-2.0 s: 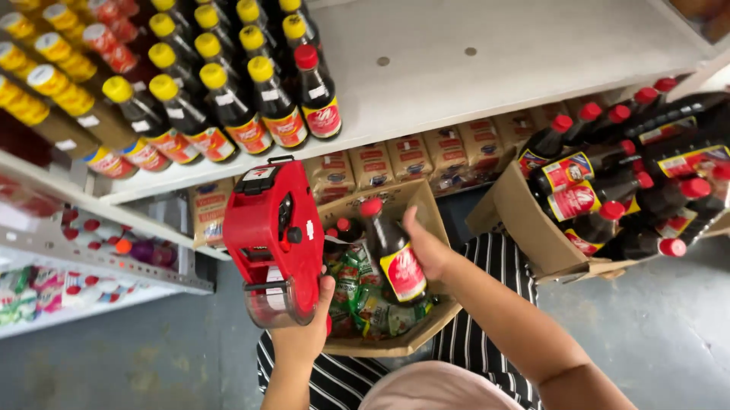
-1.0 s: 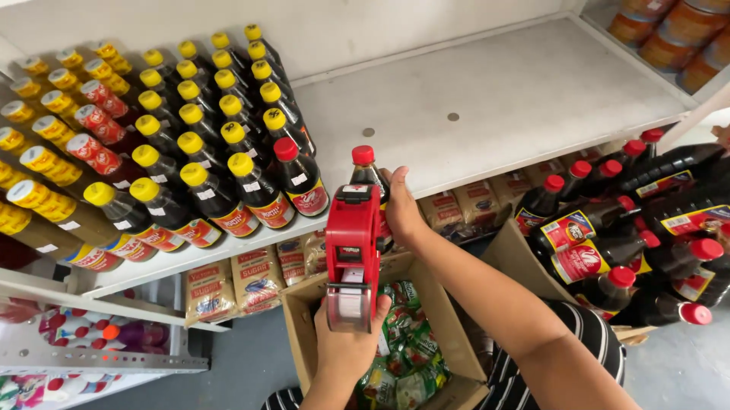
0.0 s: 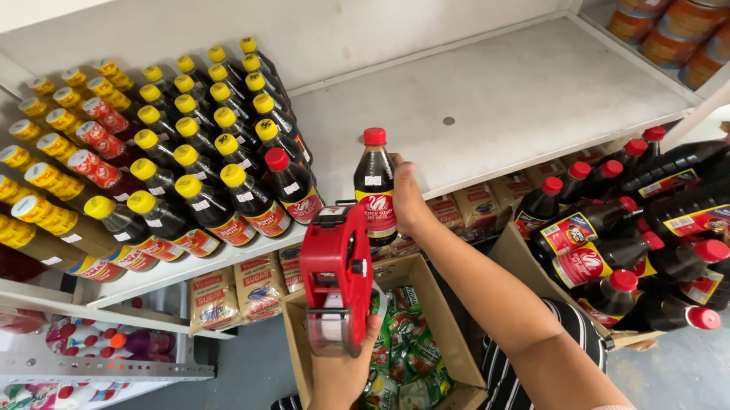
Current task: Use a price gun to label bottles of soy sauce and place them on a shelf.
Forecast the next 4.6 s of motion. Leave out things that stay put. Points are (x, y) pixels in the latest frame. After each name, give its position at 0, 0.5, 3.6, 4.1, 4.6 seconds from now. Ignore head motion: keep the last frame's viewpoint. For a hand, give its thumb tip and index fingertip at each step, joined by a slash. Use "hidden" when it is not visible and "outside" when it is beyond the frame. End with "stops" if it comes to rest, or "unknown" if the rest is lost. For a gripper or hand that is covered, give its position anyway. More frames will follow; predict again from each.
red price gun: (336, 277) (340, 286) hidden hidden (386, 282)
red-capped soy sauce bottle with swan label: (375, 191) (385, 187) (293, 77) (299, 74) (299, 74)
right hand: (411, 166)/(375, 159) (382, 177)/(381, 151) (307, 99)/(316, 78) (349, 125)/(357, 97) (475, 182)/(486, 178)

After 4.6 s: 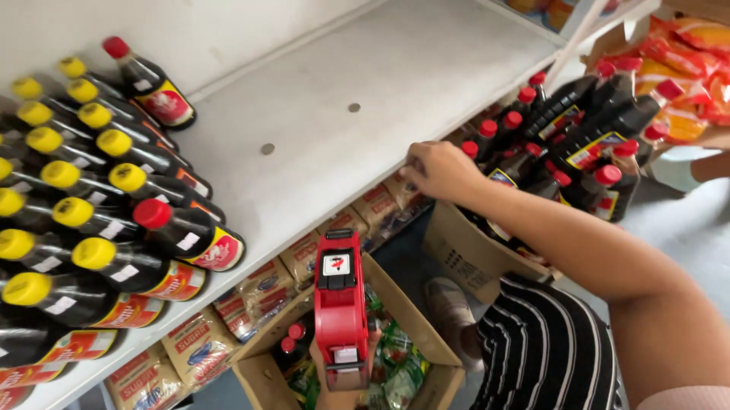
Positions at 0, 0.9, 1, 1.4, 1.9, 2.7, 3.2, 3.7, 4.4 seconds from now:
red price gun: (340, 305) (348, 311) (343, 310) (315, 332) (313, 354) (301, 337) (312, 342) (237, 343) (223, 277)
red-capped soy sauce bottle with red, blue and yellow label: (513, 169) (488, 194) (488, 190) (414, 278) (309, 306) (313, 299) (316, 281) (308, 295) (305, 307)
left hand: (324, 326)/(340, 308) (330, 322)/(353, 308) (325, 323)/(347, 304) (337, 358)/(327, 320) (297, 385)/(320, 364) (352, 374)/(336, 375) (355, 388)/(339, 382) (310, 358)/(273, 350) (304, 291)/(253, 296)
right hand: (403, 173)/(412, 165) (511, 185)/(497, 160) (492, 188)/(484, 159) (397, 209)/(395, 192) (309, 210)/(301, 215) (311, 202)/(298, 226) (321, 185)/(303, 208) (292, 211)/(291, 216) (280, 236)/(286, 240)

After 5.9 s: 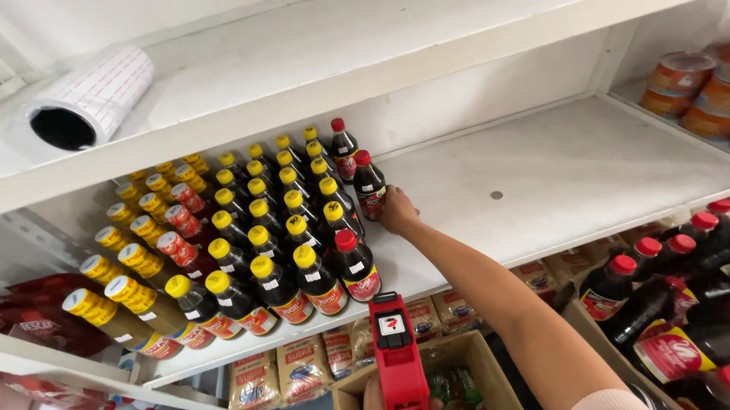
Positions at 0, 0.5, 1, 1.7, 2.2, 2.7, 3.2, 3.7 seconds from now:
red price gun: hidden hidden (376, 389) outside outside outside (427, 383) (415, 368)
red-capped soy sauce bottle with red, blue and yellow label: (370, 188) (357, 171) (361, 190) stops
red-capped soy sauce bottle with swan label: hidden hidden hidden (396, 379) (401, 388) (422, 323) (431, 303) (431, 306)
right hand: (375, 216)/(386, 195) (360, 195)/(375, 184) (376, 200)/(389, 184) (408, 398)/(411, 373) (396, 409)/(401, 381) (414, 347)/(425, 298) (467, 301)/(429, 291) (466, 308)/(428, 290)

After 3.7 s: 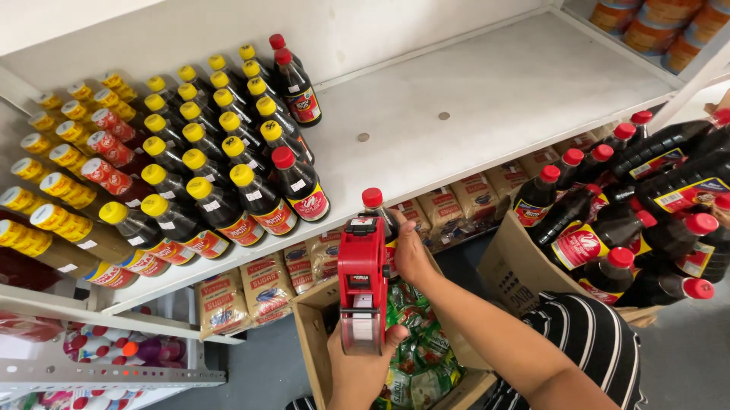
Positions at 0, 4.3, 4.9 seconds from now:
red-capped soy sauce bottle with swan label: (379, 225) (310, 113) (310, 113)
red-capped soy sauce bottle with swan label: hidden (344, 312) (356, 298)
right hand: (410, 223)/(377, 212) (349, 330)/(346, 297) (351, 312)/(362, 277)

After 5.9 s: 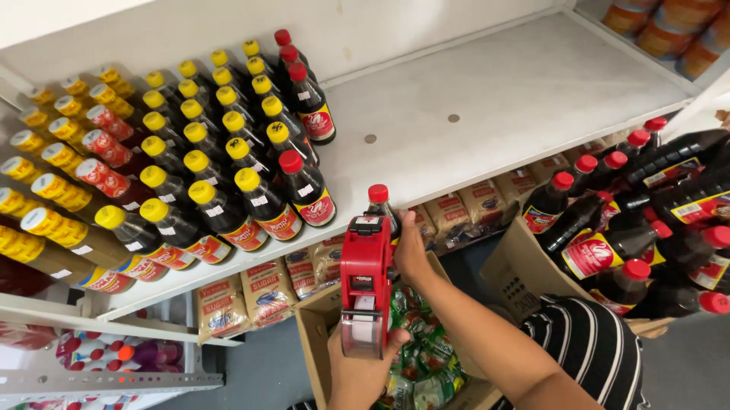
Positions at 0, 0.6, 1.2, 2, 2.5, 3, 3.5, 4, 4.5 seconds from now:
red price gun: (366, 282) (365, 287) (344, 300) hidden hidden (332, 323) (330, 306) (341, 316) (345, 313)
red-capped soy sauce bottle with swan label: (381, 219) (382, 216) (391, 227) (345, 135) (327, 130) (323, 126) stops
cardboard box of green packets: (399, 347) (399, 347) (399, 347) (399, 347) (399, 347) (399, 347) (399, 347) (377, 336) (345, 361)
left hand: (408, 327)/(380, 328) (401, 335)/(378, 322) (390, 349)/(360, 323) unknown
right hand: (412, 212)/(385, 208) (416, 211)/(386, 204) (392, 208)/(385, 203) (363, 104)/(347, 114) (348, 104)/(338, 112) (371, 127)/(372, 125) (435, 256)/(459, 255) (406, 252)/(428, 243) (416, 286)/(432, 268)

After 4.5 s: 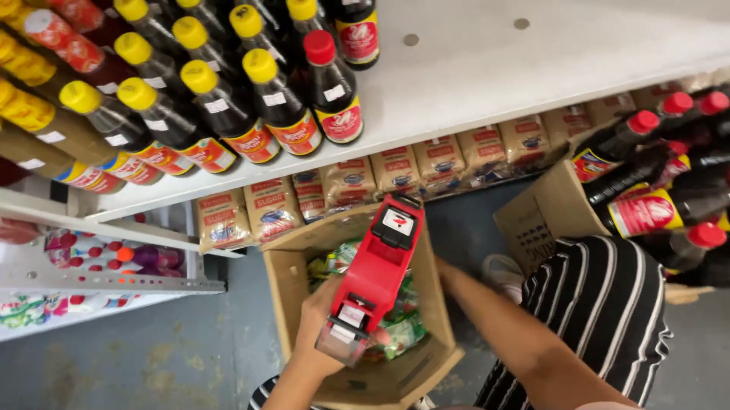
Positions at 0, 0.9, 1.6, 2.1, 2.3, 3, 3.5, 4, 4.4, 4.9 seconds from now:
red price gun: (374, 277) (425, 226) (451, 216) (520, 225) (556, 235) (574, 206) (537, 206) (518, 202) (547, 202) (572, 198)
cardboard box of green packets: (359, 307) (275, 299) stops
red-capped soy sauce bottle with red and yellow label: (611, 147) (611, 147) (611, 147) (611, 147) (611, 147) (611, 147) (626, 156) (721, 132) (661, 161) (678, 157)
left hand: (394, 334)/(367, 286) (457, 301)/(428, 253) (502, 287)/(469, 249) (578, 293)/(540, 245) (620, 303)/(574, 255) (636, 273)/(586, 246) (594, 269)/(552, 245) (580, 268)/(543, 244) (608, 274)/(566, 242) (629, 274)/(585, 241)
right hand: (446, 237)/(467, 219) (427, 146)/(446, 122) (486, 113)/(522, 60) (503, 122)/(519, 73) (500, 120)/(513, 76) (608, 135)/(667, 111) (629, 142)/(657, 128) outside (664, 156)/(695, 130) outside

